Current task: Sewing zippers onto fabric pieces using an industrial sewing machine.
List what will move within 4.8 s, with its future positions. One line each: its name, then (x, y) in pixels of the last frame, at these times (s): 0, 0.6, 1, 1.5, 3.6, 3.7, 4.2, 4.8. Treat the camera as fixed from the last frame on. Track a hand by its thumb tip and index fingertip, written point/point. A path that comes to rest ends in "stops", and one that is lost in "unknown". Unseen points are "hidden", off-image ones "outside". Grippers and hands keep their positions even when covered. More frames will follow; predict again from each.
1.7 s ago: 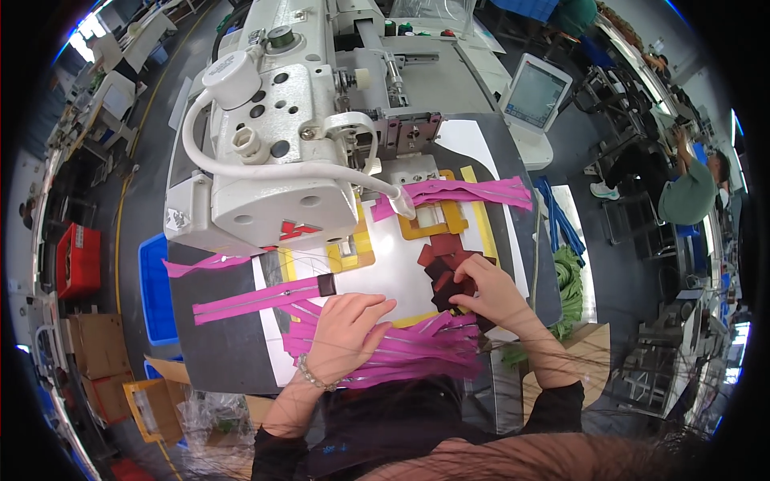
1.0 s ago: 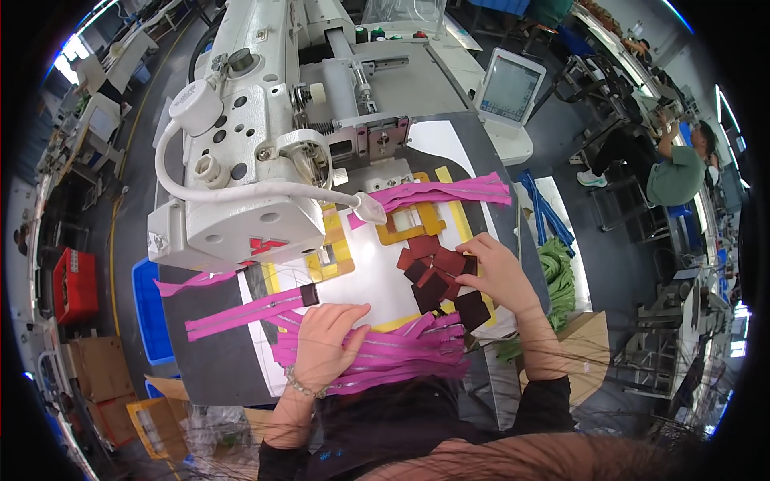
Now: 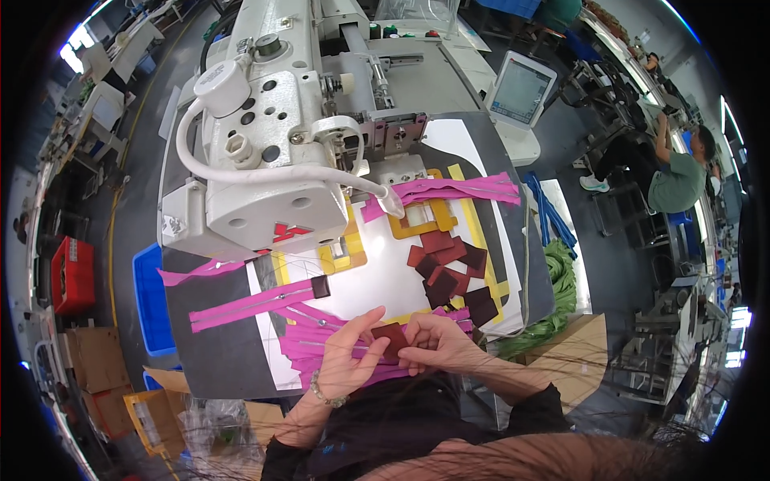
dark red fabric tab: (390, 339) (388, 355) (374, 333) (375, 329) (374, 319) (370, 322) (354, 311) (356, 314)
left hand: (386, 341)/(382, 311) (377, 369)/(381, 356) (369, 344)/(360, 340) (370, 336)/(360, 337) (372, 325)/(361, 329) (368, 327)/(355, 331) (362, 328)/(363, 315) (349, 311)/(345, 326)
right hand: (401, 355)/(410, 347) (389, 342)/(389, 343) (379, 348)/(378, 328) (376, 343)/(376, 327) (380, 327)/(381, 322) (377, 327)/(379, 322) (363, 320)/(368, 318) (363, 319)/(371, 319)

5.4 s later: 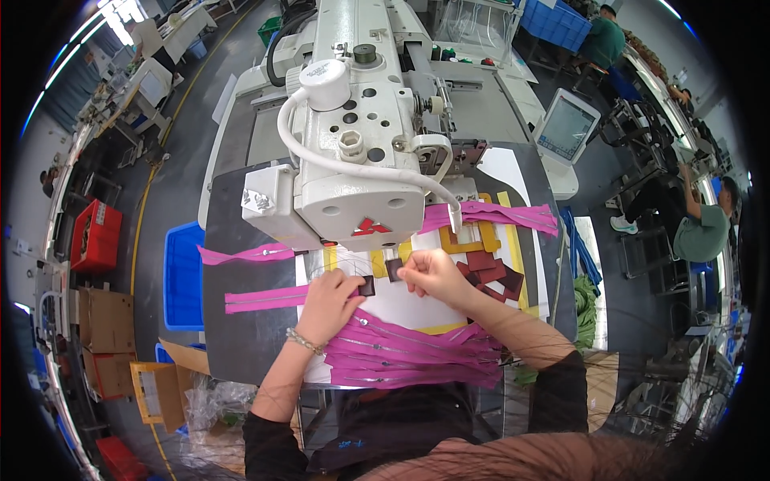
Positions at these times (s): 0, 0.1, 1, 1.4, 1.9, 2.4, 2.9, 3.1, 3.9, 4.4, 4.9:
pink zipper with dark end tab: (298, 296) (286, 294) (250, 282) stops
bunch of pink zippers: (411, 356) (411, 356) (411, 356) (411, 356) (411, 356) (411, 356) (402, 363) (399, 356) (436, 306) (439, 308) (443, 308)
left hand: (362, 297)/(358, 288) (341, 286)/(342, 276) (397, 300)/(398, 267) (392, 300)/(393, 267) (381, 294)/(383, 262) (402, 364)/(414, 308) (376, 366)/(389, 343) (369, 355)/(382, 339) (400, 325)/(399, 295) (408, 314)/(410, 299) (409, 306)/(414, 299)
right hand: (398, 274)/(406, 280) (397, 259)/(404, 267) (394, 253)/(402, 262) (407, 262)/(409, 253) (420, 272)/(404, 264) (417, 287)/(404, 263) (436, 384)/(425, 347) (438, 369)/(432, 356) (495, 317)/(488, 278) (436, 315)/(424, 294) (466, 325)/(451, 300)

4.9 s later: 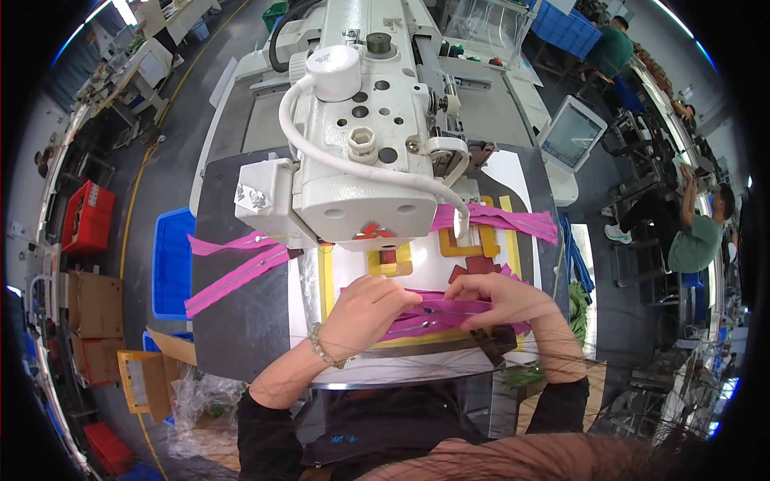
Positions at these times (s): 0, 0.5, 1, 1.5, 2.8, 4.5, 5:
pink zipper: (443, 301) (455, 254) (447, 253) (449, 251) (481, 249) hidden hidden
left hand: (405, 310)/(411, 303) (417, 282)/(425, 269) (408, 302)/(414, 275) (427, 316)/(418, 270) (415, 335)/(412, 290) (419, 340)/(413, 296) (423, 345)/(425, 298)
right hand: (462, 331)/(448, 305) (514, 261)/(491, 241) (495, 253)/(473, 240) (493, 255)/(476, 243) (442, 271)/(423, 260) unknown

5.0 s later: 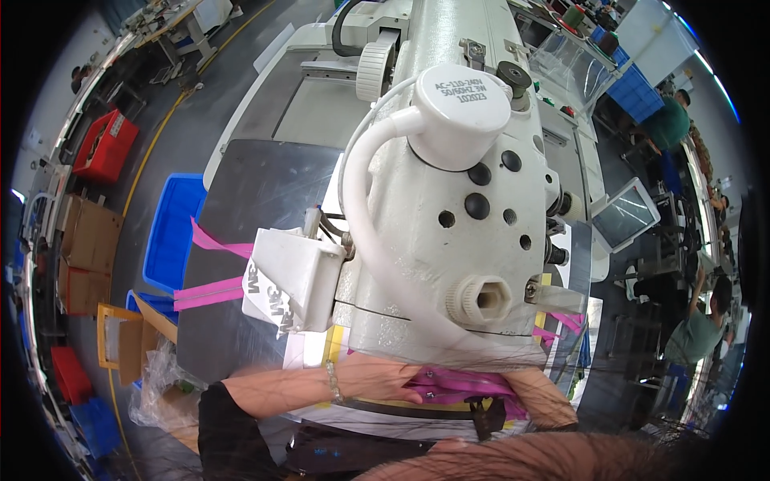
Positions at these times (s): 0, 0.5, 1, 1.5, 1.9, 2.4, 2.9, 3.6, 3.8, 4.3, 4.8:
pink zipper: hidden (542, 335) (527, 332) (518, 330) (511, 329) (500, 327) (494, 320) stops
left hand: (420, 402)/(435, 355) (424, 395)/(427, 345) (399, 350)/(401, 331) (380, 326)/(387, 319) (385, 320)/(409, 313) (385, 323)/(413, 310) (390, 322)/(411, 308) (397, 328)/(413, 310) (395, 329)/(410, 312) (393, 330)/(407, 307) (389, 325)/(403, 303)

